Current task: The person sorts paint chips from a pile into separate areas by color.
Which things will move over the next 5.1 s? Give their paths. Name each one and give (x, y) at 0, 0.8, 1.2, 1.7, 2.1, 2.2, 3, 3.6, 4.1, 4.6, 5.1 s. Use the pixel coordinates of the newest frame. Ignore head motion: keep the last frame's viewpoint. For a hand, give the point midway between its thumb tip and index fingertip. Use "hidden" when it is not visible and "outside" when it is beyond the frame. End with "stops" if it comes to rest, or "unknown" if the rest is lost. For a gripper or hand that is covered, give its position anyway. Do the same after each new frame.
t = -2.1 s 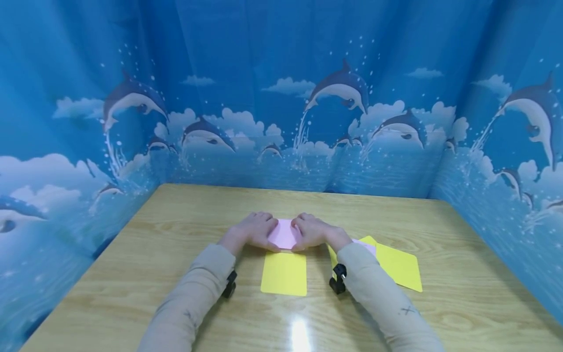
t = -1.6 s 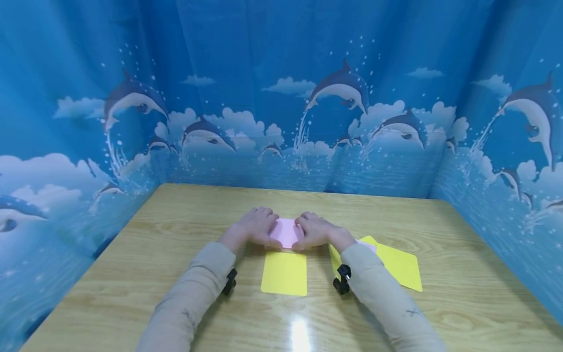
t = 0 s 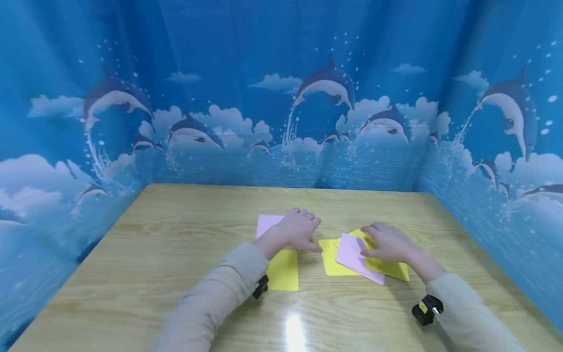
yellow square paint chip: (385, 264) (382, 255) (383, 258) (384, 260) (384, 261) (384, 261) (383, 261) (378, 252) (361, 248) (340, 247) (318, 251)
left hand: (319, 238) (361, 256) (376, 262) (380, 266) (380, 266) (380, 265) (377, 265) (370, 259) (348, 251) (324, 251) (302, 256)
right hand: (361, 242) (389, 262) (388, 263) (388, 266) (388, 265) (387, 265) (386, 265) (382, 255) (365, 251) (343, 252) (324, 255)

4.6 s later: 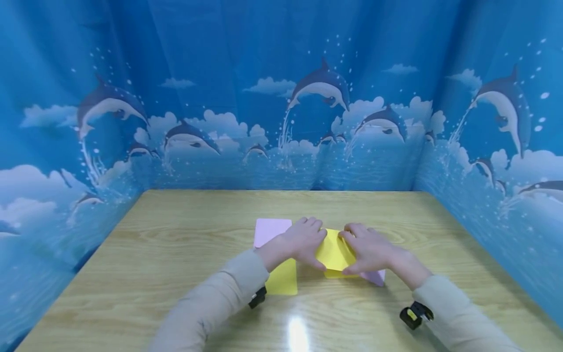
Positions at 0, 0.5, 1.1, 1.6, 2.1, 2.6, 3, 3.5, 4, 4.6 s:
yellow square paint chip: (334, 250) (312, 255) (287, 266) (272, 273) (271, 274) (278, 275) stops
pink square paint chip: (375, 277) (375, 277) (375, 277) (375, 277) (375, 277) (375, 277) (375, 277) (375, 277) (358, 258) (357, 258)
left hand: (322, 253) (300, 259) (276, 272) (263, 280) (262, 279) (272, 265) (288, 252) (315, 247) (336, 249) (349, 258)
right hand: (341, 254) (322, 258) (299, 267) (287, 275) (284, 277) (307, 253) (337, 245) (358, 245) (363, 249) (361, 259)

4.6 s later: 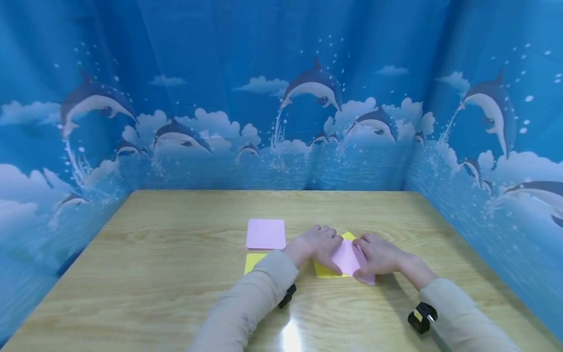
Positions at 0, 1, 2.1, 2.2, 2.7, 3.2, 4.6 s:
pink square paint chip: (349, 258) (344, 258) (322, 246) (317, 244) (294, 241) (275, 239) (254, 237)
left hand: (342, 258) (343, 261) (326, 248) (322, 246) (304, 244) (289, 239) (266, 236)
right hand: (353, 259) (351, 260) (334, 249) (330, 247) (314, 243) (297, 240) (269, 235)

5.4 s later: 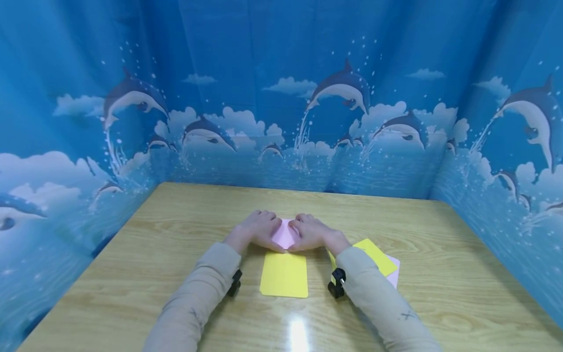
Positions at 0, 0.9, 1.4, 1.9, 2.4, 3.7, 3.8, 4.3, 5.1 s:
pink square paint chip: (284, 235) (296, 232) stops
left hand: (282, 238) (293, 230) (312, 237) (328, 245) (344, 255) (353, 263) stops
right hand: (287, 235) (308, 230) (337, 235) (358, 246) (376, 257) (361, 259) stops

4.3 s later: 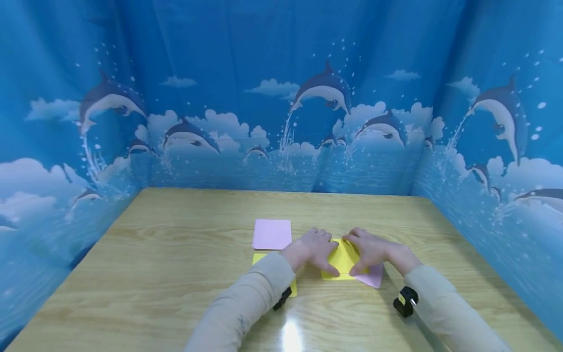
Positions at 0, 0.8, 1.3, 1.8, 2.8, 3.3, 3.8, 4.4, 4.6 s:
yellow square paint chip: (345, 257) (346, 257) (346, 255) (336, 249) (296, 261) (280, 271) (272, 276) stops
left hand: (338, 259) (340, 258) (341, 259) (329, 253) (285, 266) (269, 277) (262, 281) stops
right hand: (345, 256) (347, 256) (347, 256) (340, 250) (303, 265) (288, 274) (278, 280) stops

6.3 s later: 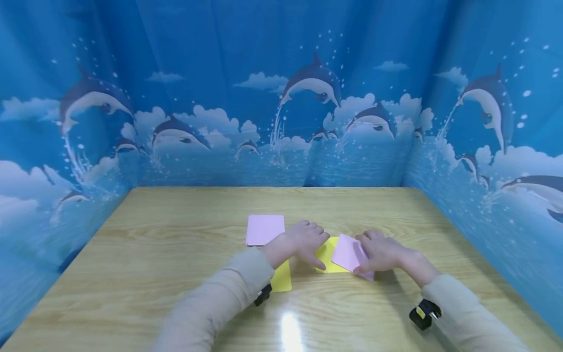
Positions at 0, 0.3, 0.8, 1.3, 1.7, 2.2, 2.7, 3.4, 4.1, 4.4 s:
pink square paint chip: (350, 254) (349, 254) (352, 260) (354, 260) (354, 259) (354, 259) (355, 259) (334, 246) (297, 240) (284, 236)
left hand: (325, 254) (335, 258) (343, 263) (345, 262) (346, 263) (345, 264) (347, 263) (327, 250) (289, 245) (277, 241)
right hand: (354, 254) (352, 259) (355, 261) (359, 261) (359, 261) (359, 260) (360, 259) (342, 250) (309, 245) (298, 241)

